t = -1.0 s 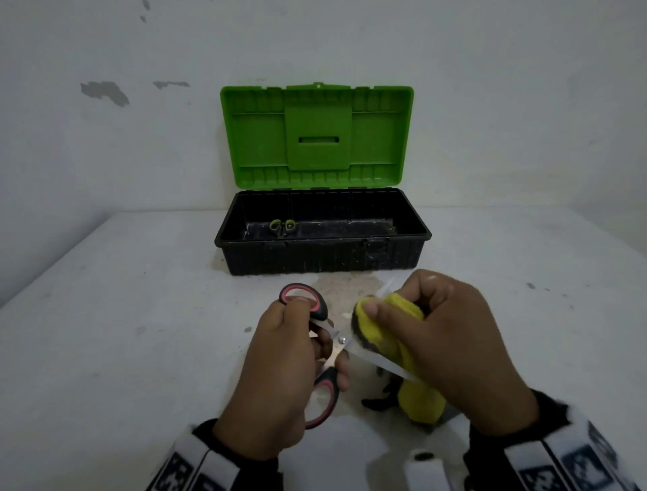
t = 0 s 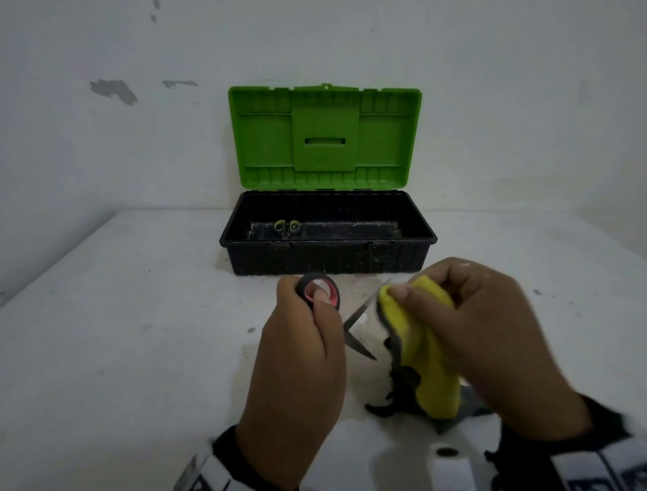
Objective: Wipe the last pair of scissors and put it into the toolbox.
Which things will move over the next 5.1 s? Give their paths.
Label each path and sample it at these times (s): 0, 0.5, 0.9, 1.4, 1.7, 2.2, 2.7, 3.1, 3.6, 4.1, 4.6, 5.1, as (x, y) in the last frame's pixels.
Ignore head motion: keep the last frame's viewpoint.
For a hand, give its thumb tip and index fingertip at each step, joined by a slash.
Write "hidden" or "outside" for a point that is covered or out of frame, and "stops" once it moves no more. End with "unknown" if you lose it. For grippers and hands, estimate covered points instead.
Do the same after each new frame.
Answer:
red and black handled scissors: (342, 330) (348, 317) (350, 326) (343, 345) (360, 372) (349, 365) (352, 368) (315, 331) (333, 325) (318, 315) (297, 293) (342, 282)
yellow and gray cloth: (423, 359) (384, 399) (399, 367) (424, 354) (415, 334) (399, 392) (409, 390) (433, 363) (375, 376) (398, 374) (430, 364) (457, 342)
left hand: (325, 296)/(327, 288) (339, 298)/(332, 296) (349, 312)/(351, 311) (323, 308)/(336, 319) (339, 308)/(347, 335) (337, 304)/(346, 326) (334, 308)/(342, 326) (277, 276)/(301, 295) (288, 280)/(314, 304) (258, 279)/(288, 285) (257, 279)/(274, 282) (301, 278)/(320, 277)
right hand: (392, 288)/(411, 303) (344, 317)/(363, 339) (379, 275)/(395, 302) (424, 252)/(440, 281) (429, 238)/(432, 254) (369, 372)/(366, 348) (379, 358)/(377, 361) (447, 292)/(439, 302) (342, 336)/(353, 334) (392, 332)/(406, 338) (426, 297)/(433, 298) (356, 318)/(347, 344)

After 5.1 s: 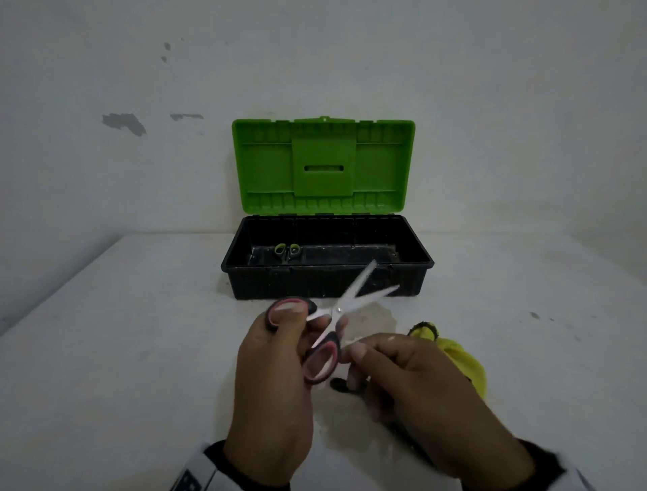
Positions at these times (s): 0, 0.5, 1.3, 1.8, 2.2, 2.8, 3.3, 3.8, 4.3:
red and black handled scissors: (338, 310) (338, 315) (321, 329) (317, 328) (334, 266) (329, 249) (322, 257) (325, 250) (325, 250)
left hand: (298, 305)/(317, 305) (302, 336)/(309, 327) (291, 314)/(311, 347) (297, 293)/(297, 284) (290, 234)/(269, 224) (286, 260)/(246, 227) (286, 260)/(253, 226) (265, 149)/(230, 153) (247, 114)/(241, 142)
right hand: (351, 345)/(343, 371) (338, 358)/(332, 383) (331, 358)/(326, 348) (331, 348)/(322, 366) (338, 296)/(339, 311) (335, 257)/(339, 263) (327, 267)/(335, 268) (414, 136)/(430, 162) (424, 115)/(410, 154)

